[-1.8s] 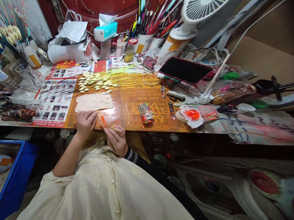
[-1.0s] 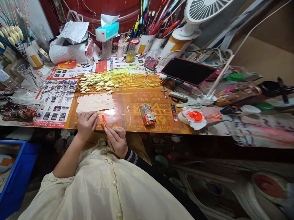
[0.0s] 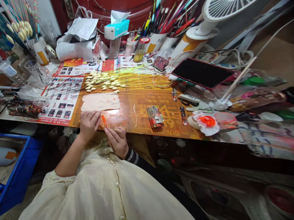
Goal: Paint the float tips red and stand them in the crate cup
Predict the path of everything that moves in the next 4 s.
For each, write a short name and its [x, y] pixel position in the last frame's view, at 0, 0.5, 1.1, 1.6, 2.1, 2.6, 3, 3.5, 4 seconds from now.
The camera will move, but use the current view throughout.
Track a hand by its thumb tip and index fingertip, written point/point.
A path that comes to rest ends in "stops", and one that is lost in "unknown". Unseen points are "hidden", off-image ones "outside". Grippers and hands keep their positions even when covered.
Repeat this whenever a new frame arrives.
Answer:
paintbrush with orange-red bristles: [107, 127] [106, 127] [105, 127] [108, 128] [110, 130] [113, 140] [111, 140] [109, 140] [111, 138]
thin fishing float with cream bulb: [97, 116] [97, 116] [97, 116] [97, 116] [99, 116] [21, 128] outside outside outside
left hand: [99, 118]/[102, 112] [99, 118]/[101, 112] [99, 118]/[102, 112] [99, 118]/[101, 112] [99, 120]/[105, 112] [13, 136]/[14, 131] outside outside outside
right hand: [108, 137]/[105, 129] [109, 136]/[105, 129] [109, 136]/[104, 128] [110, 138]/[107, 130] [113, 140]/[111, 134] [113, 142]/[110, 140] stops

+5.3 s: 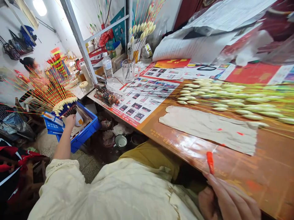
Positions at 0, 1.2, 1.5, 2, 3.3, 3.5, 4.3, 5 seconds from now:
paintbrush with orange-red bristles: [212, 177] [214, 180] [214, 180] [213, 179] outside outside stops
thin fishing float with cream bulb: [63, 116] [55, 109] [49, 104] [59, 115] hidden hidden hidden hidden
left hand: [75, 116]/[76, 116] [61, 110]/[61, 112] [56, 107]/[57, 109] [68, 115]/[67, 119] [191, 97]/[187, 98] [191, 96]/[187, 98] [185, 91]/[185, 92] [205, 95]/[201, 98]
right hand: [205, 182]/[212, 177] [207, 185]/[212, 180] [206, 185]/[212, 179] [207, 185]/[212, 180] [276, 212]/outside [278, 214]/outside [275, 214]/outside [275, 213]/outside

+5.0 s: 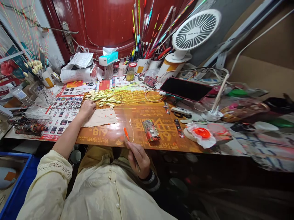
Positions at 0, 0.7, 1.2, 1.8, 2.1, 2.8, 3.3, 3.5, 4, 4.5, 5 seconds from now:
paintbrush with orange-red bristles: [129, 141] [128, 141] [129, 141] [128, 141] [129, 141] [130, 141] [131, 141] [132, 139] [141, 140] [138, 140] [137, 140]
thin fishing float with cream bulb: hidden hidden hidden [91, 100] [92, 99] [101, 107] [102, 121] [107, 132] [101, 132] stops
left hand: [95, 107]/[95, 108] [95, 106]/[94, 107] [96, 107]/[96, 107] [93, 103]/[93, 104] [92, 103]/[92, 103] [98, 110]/[98, 110] [100, 124]/[103, 122] [105, 135]/[109, 132] [76, 133]/[81, 128] [68, 135]/[73, 131] [68, 134]/[73, 130]
right hand: [130, 152]/[129, 144] [130, 152]/[128, 144] [130, 152]/[129, 144] [131, 152]/[129, 143] [131, 152]/[129, 143] [132, 152]/[130, 143] [132, 153]/[130, 146] [131, 148]/[131, 140] [138, 147]/[140, 138] [135, 145]/[136, 138] [134, 146]/[135, 138]

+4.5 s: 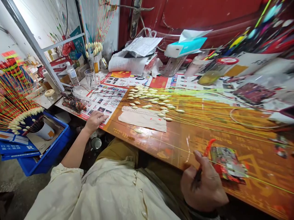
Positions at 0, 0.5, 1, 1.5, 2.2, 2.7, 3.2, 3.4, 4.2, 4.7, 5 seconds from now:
paintbrush with orange-red bristles: [203, 161] [202, 160] [203, 160] [210, 151] outside hidden hidden hidden hidden hidden outside
thin fishing float with cream bulb: [138, 131] [138, 130] [136, 129] [140, 125] [142, 121] [149, 121] [147, 121] [147, 121] [149, 122] [147, 121] [144, 121]
left hand: [103, 118]/[109, 116] [103, 118]/[109, 116] [101, 117]/[108, 115] [135, 127]/[146, 121] [182, 139]/[187, 136] [187, 138]/[194, 134] [185, 138]/[190, 134] [186, 138]/[190, 134] [187, 138]/[192, 134] [185, 139]/[189, 136] [184, 139]/[186, 136]
right hand: [189, 164]/[204, 158] [188, 164]/[203, 157] [188, 164]/[203, 157] [195, 160]/[217, 150] outside unknown

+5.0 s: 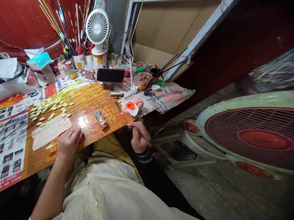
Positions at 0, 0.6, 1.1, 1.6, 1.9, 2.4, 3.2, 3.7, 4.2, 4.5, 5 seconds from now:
paintbrush with orange-red bristles: [138, 131] [115, 129] [115, 127] [114, 126] [111, 128] [112, 127] [117, 127] [106, 133] stops
right hand: [136, 129]/[130, 123] [117, 136]/[114, 128] [115, 135]/[113, 128] [115, 134]/[112, 128] [114, 135]/[110, 129] [113, 135]/[110, 129] [118, 134]/[116, 128] [108, 141]/[104, 135] stops

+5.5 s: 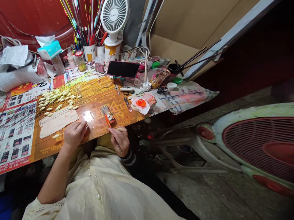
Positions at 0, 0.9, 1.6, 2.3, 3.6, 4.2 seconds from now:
paintbrush with orange-red bristles: [111, 127] [104, 131] [106, 131] [99, 133] [95, 137] [94, 136]
left hand: [86, 127]/[87, 124] [87, 127]/[87, 125] [86, 126]/[87, 125] [87, 127]/[87, 125] [71, 134]/[73, 130] [70, 136]/[71, 131]
right hand: [112, 136]/[110, 129] [107, 139]/[103, 132] [109, 139]/[105, 133] [103, 142]/[99, 135] [100, 146]/[94, 140] [98, 145]/[92, 138]

